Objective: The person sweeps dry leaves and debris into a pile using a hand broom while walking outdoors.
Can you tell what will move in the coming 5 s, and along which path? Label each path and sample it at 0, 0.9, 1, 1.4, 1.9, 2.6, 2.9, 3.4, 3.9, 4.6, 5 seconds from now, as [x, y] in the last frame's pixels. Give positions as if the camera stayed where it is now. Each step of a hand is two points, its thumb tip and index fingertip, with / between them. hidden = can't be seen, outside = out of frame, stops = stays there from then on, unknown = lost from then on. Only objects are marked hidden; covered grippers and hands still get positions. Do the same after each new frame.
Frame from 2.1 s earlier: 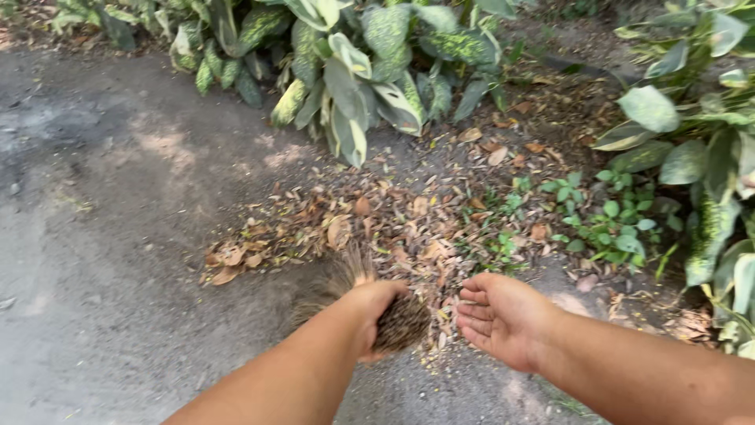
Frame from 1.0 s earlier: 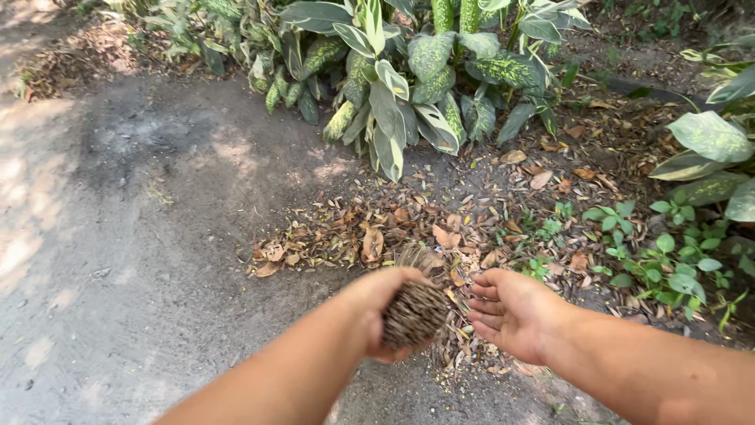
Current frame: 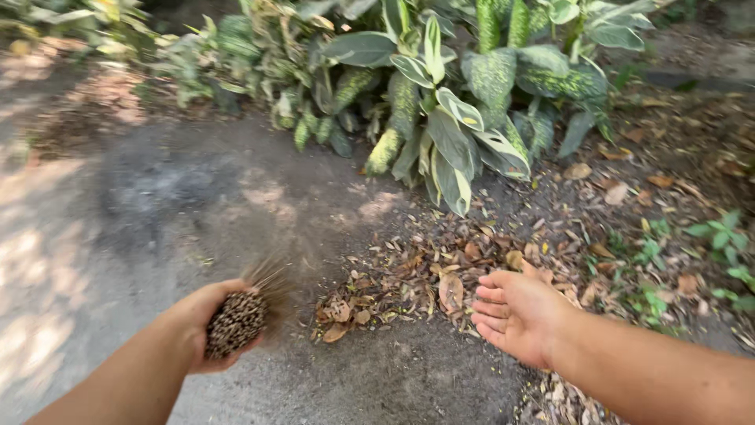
stick hand broom: [248, 309] [254, 234] [258, 229] [356, 272] [341, 232] [445, 281] [354, 245] [468, 327] [374, 277] [389, 286] [293, 201]
pile of dry leaves: [431, 283] [413, 212] [422, 221] [436, 253] [486, 275] [498, 281] [507, 285] [534, 302] [538, 307] [536, 331] [498, 305]
left hand: [253, 286]/[258, 307] [243, 211]/[249, 239] [263, 213]/[257, 232] [380, 265]/[374, 271] [345, 217]/[339, 236] [468, 275]/[459, 292] [359, 224]/[352, 247] [491, 314]/[484, 336] [380, 256]/[374, 279] [388, 261]/[383, 282] [309, 176]/[305, 202]
right hand: [486, 280]/[479, 294] [419, 239]/[413, 255] [439, 246]/[430, 263] [493, 285]/[480, 299] [515, 302]/[502, 310] [540, 309]/[521, 319] [533, 301]/[519, 312] [599, 349]/[577, 354] [573, 317]/[554, 325] [545, 297]/[528, 308] [511, 252]/[504, 259]

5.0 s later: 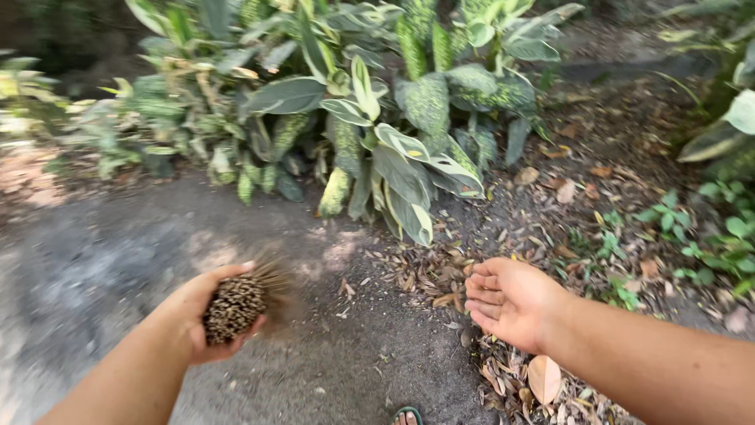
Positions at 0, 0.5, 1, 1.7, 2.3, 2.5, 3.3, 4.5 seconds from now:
stick hand broom: [245, 301] [378, 280] [328, 196] [393, 231] [385, 166] [381, 176] [415, 138] [440, 197]
pile of dry leaves: [490, 325] [465, 275] [471, 255] [467, 265] [491, 260] [498, 273] [471, 245] [478, 262]
left hand: [253, 267]/[258, 296] [398, 269]/[395, 280] [332, 186]/[324, 199] [404, 226]/[401, 235] [394, 162]/[385, 171] [395, 174]/[390, 181] [420, 128]/[409, 138] [458, 199]/[452, 202]
right hand: [479, 268]/[476, 277] [506, 251]/[496, 261] [501, 233]/[493, 242] [508, 247]/[500, 254] [532, 211]/[520, 220] [548, 216]/[537, 226] [537, 217]/[528, 223] [545, 263]/[533, 268]

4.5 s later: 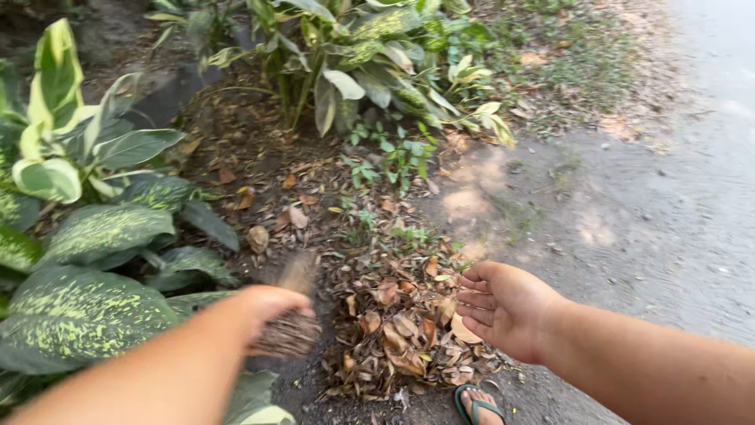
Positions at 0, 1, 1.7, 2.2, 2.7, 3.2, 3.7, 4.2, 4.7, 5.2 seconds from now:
stick hand broom: [289, 325] [341, 375] [505, 376] [347, 411] [393, 424] outside [480, 387] [490, 345] [397, 267] [274, 169]
pile of dry leaves: [395, 325] [419, 325] [486, 357] [480, 349] [449, 341] [481, 351] [476, 331] [459, 302] stops
left hand: [307, 303]/[306, 313] [360, 358]/[360, 373] [513, 357]/[512, 378] [337, 393]/[331, 410] [413, 398]/[412, 413] outside [492, 370]/[497, 387] [491, 308]/[490, 331] [401, 234]/[400, 257] [283, 140]/[276, 156]
right hand: [472, 272]/[458, 283] [550, 303]/[535, 313] [580, 328]/[561, 336] [564, 331]/[549, 338] [575, 353]/[562, 361] [566, 340]/[552, 348] [585, 320]/[563, 325] [546, 269]/[536, 280] [516, 207]/[500, 221] [452, 169]/[438, 179]

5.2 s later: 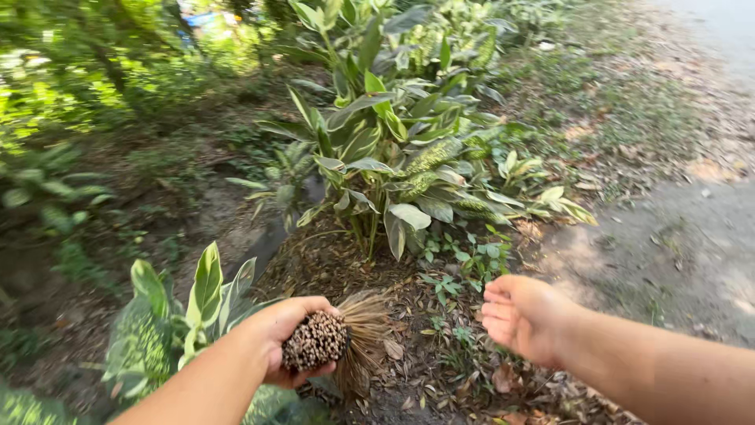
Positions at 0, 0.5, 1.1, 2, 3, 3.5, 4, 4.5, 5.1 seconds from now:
stick hand broom: [335, 339] [311, 312] [341, 411] [356, 393] outside outside outside outside outside
pile of dry leaves: [543, 396] [543, 396] [543, 396] outside outside outside outside outside outside
left hand: [337, 311]/[334, 327] [317, 300]/[316, 309] [358, 402]/[361, 412] [370, 393]/[367, 399] outside outside outside outside outside
right hand: [493, 285]/[482, 296] [489, 281]/[481, 292] [489, 312]/[485, 324] [527, 346]/[520, 357] [616, 386]/[600, 392] outside outside outside outside

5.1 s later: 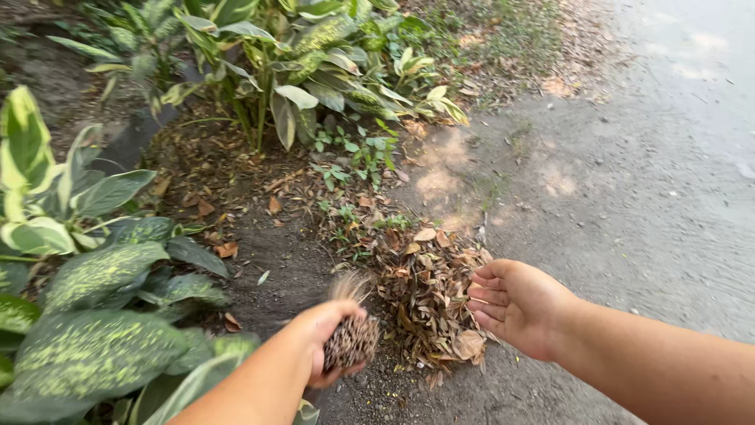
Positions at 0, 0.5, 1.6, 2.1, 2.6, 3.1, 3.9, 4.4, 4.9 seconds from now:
stick hand broom: [350, 328] [225, 399] [290, 359] [323, 321] [449, 347] [436, 291] [346, 397] [488, 315] [411, 239]
pile of dry leaves: [427, 295] [432, 301] [412, 295] [447, 305] [451, 301] [460, 316] [437, 296] [450, 294] [453, 289]
left hand: [361, 313]/[361, 330] [209, 384]/[225, 399] [301, 338]/[304, 350] [296, 294]/[311, 328] [450, 320]/[463, 344] [409, 235]/[432, 256] [339, 352]/[361, 369] [462, 269]/[498, 289] [375, 191]/[411, 196]
right hand: [484, 271]/[474, 281] [451, 268]/[441, 277] [478, 276]/[467, 284] [487, 278]/[479, 287] [532, 296]/[516, 302] [546, 326]/[530, 328] [554, 322]/[535, 323] [633, 276]/[610, 283] [582, 241]/[572, 248]

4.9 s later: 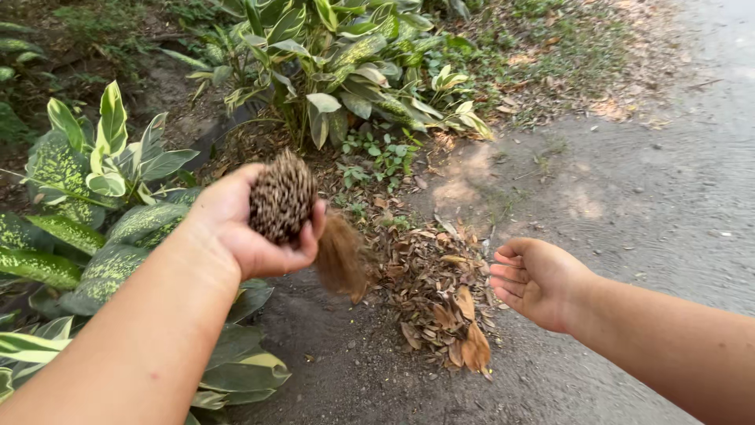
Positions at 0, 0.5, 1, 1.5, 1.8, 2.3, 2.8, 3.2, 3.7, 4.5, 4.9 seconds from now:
stick hand broom: [301, 215] [298, 281] [304, 152] [372, 120] [404, 109] [432, 76] [437, 72] [423, 72] [407, 113] [409, 129] [444, 60]
pile of dry leaves: [434, 295] [413, 299] [424, 261] [424, 261] [424, 261] [424, 261] [424, 261] [424, 261] [410, 272] [456, 170] [461, 85]
left hand: [273, 171]/[303, 179] [303, 259]/[307, 273] [303, 130]/[306, 144] [355, 89]/[368, 102] [391, 93]/[412, 99] [415, 57]/[433, 63] [413, 64]/[435, 63] [406, 66]/[418, 63] [390, 116]/[393, 107] [400, 136]/[398, 127] [430, 55]/[437, 54]
right hand: [506, 252]/[499, 258] [478, 219]/[470, 227] [467, 152]/[463, 159] [532, 99]/[527, 110] [561, 72]/[557, 80] [519, 59]/[512, 69] [472, 37]/[469, 45] [446, 41]/[446, 48] [439, 53]/[440, 63] [432, 56]/[432, 67] [424, 54]/[426, 63]

